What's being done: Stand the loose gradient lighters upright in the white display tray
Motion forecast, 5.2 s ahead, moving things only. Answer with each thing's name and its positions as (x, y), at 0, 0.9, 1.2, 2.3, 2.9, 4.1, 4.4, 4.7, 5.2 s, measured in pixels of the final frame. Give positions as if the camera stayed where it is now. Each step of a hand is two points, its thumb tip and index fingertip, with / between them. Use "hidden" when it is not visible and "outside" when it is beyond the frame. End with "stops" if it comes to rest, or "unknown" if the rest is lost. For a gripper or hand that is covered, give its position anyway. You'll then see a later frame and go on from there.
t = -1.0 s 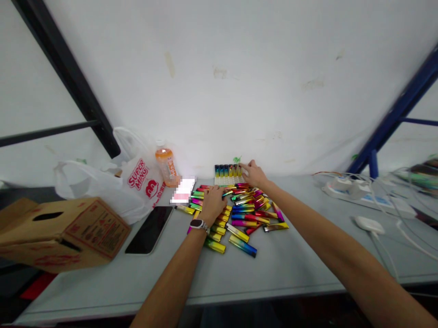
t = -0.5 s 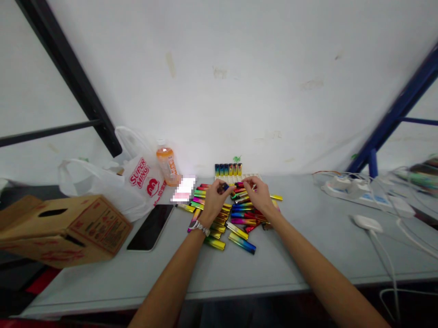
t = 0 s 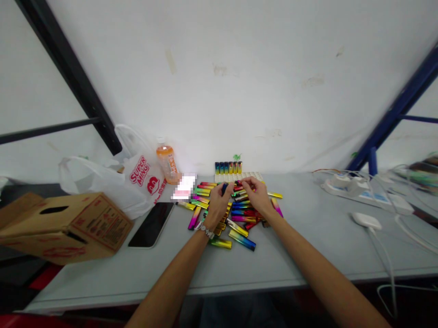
blue-gold gradient lighter: (225, 186) (226, 190) (235, 189) (246, 167) stops
dark blue-gold gradient lighter: hidden hidden hidden hidden (233, 195) (223, 188) (226, 188) (230, 189) (234, 192)
right hand: (243, 183)/(241, 184) (241, 184)/(240, 187) (234, 186)/(239, 190) (247, 165)/(245, 165) (250, 185)/(242, 177) (245, 186)/(240, 187) (245, 188)/(240, 188) (246, 189)/(240, 188) (239, 191)/(237, 187)

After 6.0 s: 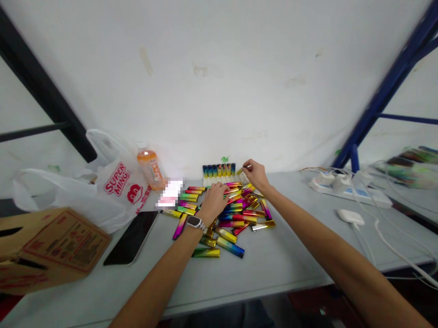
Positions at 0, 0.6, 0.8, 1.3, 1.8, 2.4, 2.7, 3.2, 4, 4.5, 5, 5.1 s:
teal-gold gradient lighter: hidden hidden hidden (221, 192) (216, 192) (216, 193) (220, 194) (233, 192) (243, 170) stops
left hand: (229, 193)/(230, 193) (228, 199)/(230, 198) (226, 201)/(228, 200) (228, 192)/(227, 193) (223, 186)/(222, 197) (222, 190)/(218, 202) (223, 188)/(224, 201) (228, 189)/(235, 186) (232, 199)/(233, 198) (228, 199)/(229, 198) stops
right hand: (244, 169)/(243, 167) (239, 169)/(236, 163) (239, 173)/(236, 163) (238, 177)/(236, 173) (235, 185)/(233, 186) (232, 187)/(230, 189) (226, 189)/(229, 193) (236, 185)/(236, 184) (246, 167)/(243, 166) (246, 171)/(242, 162) (235, 196)/(231, 194) (234, 196)/(231, 195)

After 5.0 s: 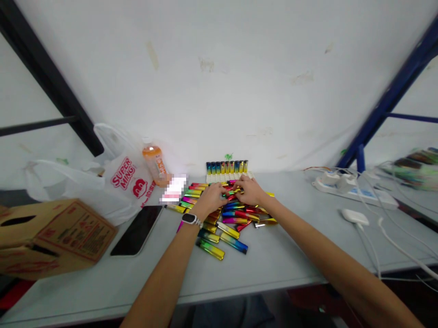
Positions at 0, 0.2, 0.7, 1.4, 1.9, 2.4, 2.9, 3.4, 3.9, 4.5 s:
red-gold gradient lighter: (225, 193) (227, 192) (221, 186) (222, 190) (225, 191) (231, 192) (255, 169) (251, 167) stops
green-gold gradient lighter: hidden hidden hidden hidden hidden hidden hidden hidden (231, 190) (221, 185)
left hand: (227, 200)/(229, 198) (230, 199)/(230, 197) (225, 181)/(225, 181) (221, 182)/(226, 194) (223, 183)/(226, 196) (229, 181)/(237, 194) (235, 193)/(237, 191) (233, 195)/(237, 192) (232, 198)/(237, 192) (231, 184)/(230, 185)
right hand: (238, 193)/(234, 190) (237, 193)/(234, 192) (241, 184)/(237, 185) (236, 187)/(232, 188) (235, 187)/(232, 189) (233, 188)/(234, 185) (256, 170)/(255, 169) (253, 165)/(250, 165) (252, 171)/(250, 160) (232, 184)/(230, 193)

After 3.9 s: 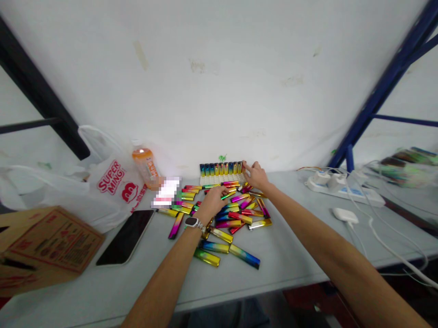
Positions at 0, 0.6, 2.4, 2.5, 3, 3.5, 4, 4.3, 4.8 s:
green-gold gradient lighter: (224, 192) (214, 188) (209, 198) (209, 190) (204, 174) stops
left hand: (226, 200)/(230, 194) (223, 187)/(223, 188) (199, 181)/(214, 196) (195, 182)/(207, 190) (207, 197)/(208, 202) (206, 199)/(207, 202) (199, 196)/(202, 200) (200, 187)/(203, 189) unknown
right hand: (245, 173)/(243, 161) (225, 187)/(223, 196) (211, 192)/(213, 190) (210, 187)/(214, 185) (205, 173)/(202, 172) (205, 173)/(202, 166) (212, 197)/(211, 191) (212, 187)/(217, 190) (226, 189)/(228, 179)

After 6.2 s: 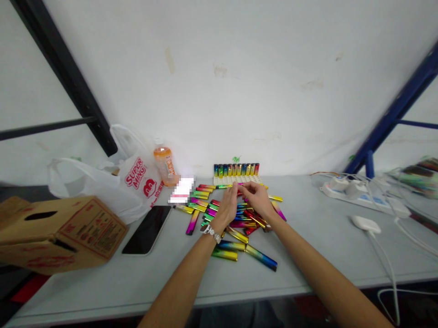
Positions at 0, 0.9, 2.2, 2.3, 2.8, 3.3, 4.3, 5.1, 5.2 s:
red-gold gradient lighter: (237, 191) (225, 172) stops
green-gold gradient lighter: hidden (223, 198) (228, 184) (228, 184) (228, 190) (227, 191) (235, 180) (229, 172) (230, 171)
left hand: (235, 184)/(243, 191) (225, 196)/(227, 197) (233, 185)/(231, 188) (234, 185)/(233, 187) (235, 186)/(235, 198) (234, 187)/(233, 201) (215, 179)/(227, 187) (228, 195)/(230, 196) (229, 196)/(231, 197)
right hand: (238, 186)/(239, 189) (226, 168)/(223, 170) (231, 194)/(233, 195) (235, 194)/(235, 191) (243, 191)/(242, 195) (243, 192)/(243, 197) (233, 182)/(234, 181) (227, 167)/(227, 169) (228, 167)/(227, 168)

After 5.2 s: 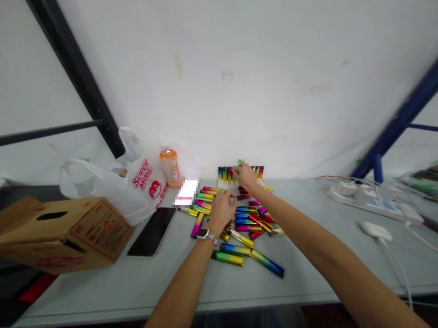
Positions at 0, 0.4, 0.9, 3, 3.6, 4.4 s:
red-gold gradient lighter: hidden hidden (238, 188) (244, 190) (240, 173) (240, 174)
left hand: (235, 199)/(236, 200) (240, 200)/(241, 197) (245, 187)/(242, 188) (237, 187)/(246, 182) (235, 191)/(236, 193) (236, 193)/(238, 197)
right hand: (233, 170)/(232, 171) (242, 175)/(241, 167) (256, 181)/(254, 185) (243, 189)/(243, 188) (241, 172)/(239, 171) (249, 191)/(244, 182)

